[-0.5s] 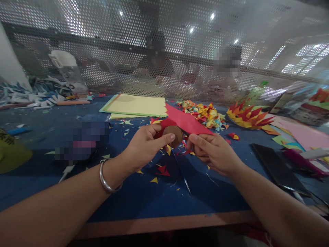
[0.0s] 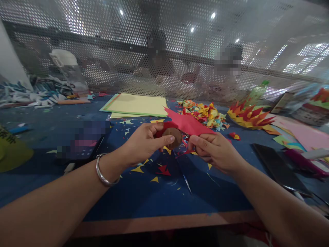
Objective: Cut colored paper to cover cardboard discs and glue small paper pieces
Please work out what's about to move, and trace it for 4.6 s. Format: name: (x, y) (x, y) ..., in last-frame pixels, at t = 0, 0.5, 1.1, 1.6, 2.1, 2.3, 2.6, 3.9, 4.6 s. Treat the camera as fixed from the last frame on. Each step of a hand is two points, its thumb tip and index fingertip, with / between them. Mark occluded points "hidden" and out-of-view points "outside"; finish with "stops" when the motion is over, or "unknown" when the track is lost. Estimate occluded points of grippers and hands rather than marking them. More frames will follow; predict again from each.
red paper sheet: (186, 123) (180, 130) (168, 120) (168, 115) (164, 108) (164, 107) (162, 107) (165, 106) (171, 104)
large brown cardboard disc: (172, 137) (168, 132) (168, 130) (173, 137) (173, 136) (173, 136) (174, 136) (174, 137) (172, 136)
left hand: (180, 138)/(175, 143) (177, 133)/(173, 128) (174, 130)/(170, 125) (180, 137)/(176, 133) (181, 136)/(171, 141) (182, 136)/(169, 140) (180, 137)/(174, 135) (182, 138)/(166, 138) (178, 137)/(172, 133)

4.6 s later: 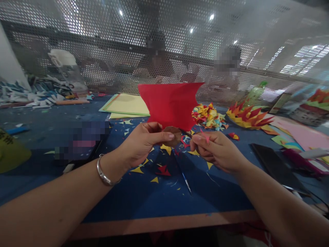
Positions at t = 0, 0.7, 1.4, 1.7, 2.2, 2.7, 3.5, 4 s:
red paper sheet: (171, 104) (172, 105) (175, 105) (175, 106) (177, 106) (179, 107) (176, 108) (181, 105)

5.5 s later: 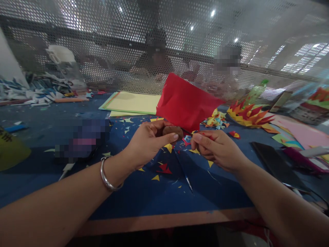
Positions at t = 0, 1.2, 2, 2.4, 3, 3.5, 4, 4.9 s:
red paper sheet: (186, 104) (186, 106) (185, 109) (184, 109) (183, 110) (184, 107) (185, 130) (178, 130)
large brown cardboard disc: (173, 134) (172, 134) (173, 136) (173, 136) (173, 137) (173, 137) (171, 139) (153, 161)
small dark scissors: (191, 134) (189, 135) (189, 136) (189, 136) (188, 137) (190, 130) (190, 134) (196, 128)
left hand: (184, 136)/(183, 131) (182, 137)/(174, 140) (183, 139)/(175, 143) (182, 140)/(176, 146) (182, 141)/(178, 147) (183, 142)/(172, 147) (179, 143)/(177, 141) (157, 154)/(162, 148)
right hand: (193, 134)/(195, 150) (191, 135)/(195, 149) (190, 136)/(194, 150) (189, 135)/(194, 150) (189, 136)/(193, 150) (192, 129)/(192, 142) (189, 133)/(189, 143) (194, 132)/(204, 142)

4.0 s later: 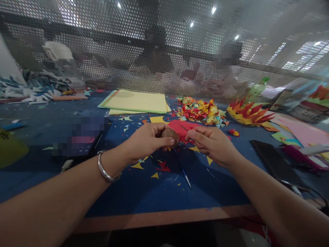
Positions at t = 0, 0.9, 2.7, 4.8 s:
red paper sheet: (184, 128) (183, 130) hidden (128, 109)
large brown cardboard disc: (170, 137) (153, 160) (157, 169) (157, 169)
small dark scissors: (189, 132) (198, 127) (192, 141) (190, 145)
left hand: (178, 141)/(176, 139) (156, 152)/(161, 145) unknown
right hand: (188, 131)/(188, 141) (193, 130)/(203, 140) (187, 143)/(192, 143) (188, 129)/(191, 130)

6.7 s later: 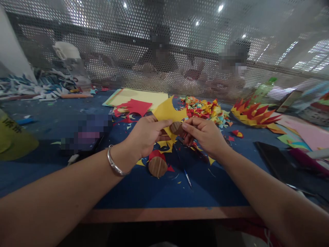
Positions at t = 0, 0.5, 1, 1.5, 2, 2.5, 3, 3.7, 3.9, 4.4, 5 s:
small dark scissors: hidden hidden hidden (187, 142) (191, 140) (191, 128) (193, 134) (190, 128) (190, 126) stops
yellow paper piece: (170, 114) (173, 116) (172, 116) (165, 108) (162, 107) (164, 107) (166, 107) (161, 105) (163, 107) (164, 107) (169, 103)
small brown cardboard disc: (176, 128) (175, 130) (175, 131) (171, 122) (172, 119) (175, 119) (178, 118) (175, 116) (177, 117) stops
left hand: (174, 121)/(176, 120) (176, 122)/(182, 123) (180, 125)/(183, 124) (179, 123)/(175, 121) (178, 118)/(175, 116) (179, 119)/(178, 117) (183, 118)/(180, 118) (182, 114)/(177, 112) (182, 116)/(178, 113) (183, 116)/(179, 114) (186, 116)/(183, 112)
right hand: (180, 124)/(182, 131) (178, 127)/(182, 132) (177, 128)/(182, 133) (183, 136)/(187, 139) (190, 143)/(193, 146) (187, 127)/(190, 131) (190, 115)/(189, 132) (189, 116)/(187, 131) (189, 116)/(189, 131) (189, 117)/(191, 131) (189, 120)/(191, 133)

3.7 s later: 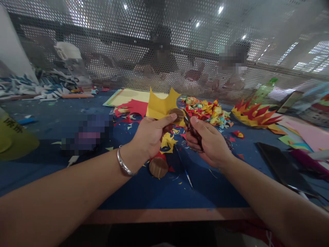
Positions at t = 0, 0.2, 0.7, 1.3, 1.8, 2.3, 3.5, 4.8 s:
yellow paper piece: (162, 106) (164, 107) (165, 107) (171, 103) (175, 105) (176, 104) (182, 105) (184, 104)
small brown cardboard disc: (176, 116) (178, 117) (179, 118) (177, 119) (179, 123) (180, 123) (176, 123) (174, 121)
left hand: (183, 115)/(178, 112) (183, 116)/(179, 113) (184, 116)/(181, 114) (188, 116)/(184, 112) (186, 122)/(180, 106) (191, 122)/(184, 105) (183, 124)/(174, 105) (179, 120)/(171, 106)
right hand: (191, 116)/(188, 131) (190, 116)/(191, 131) (191, 117)/(192, 132) (191, 120)/(193, 134) (190, 122)/(193, 135) (191, 121)/(193, 135) (191, 123)/(196, 138) (191, 122)/(194, 136)

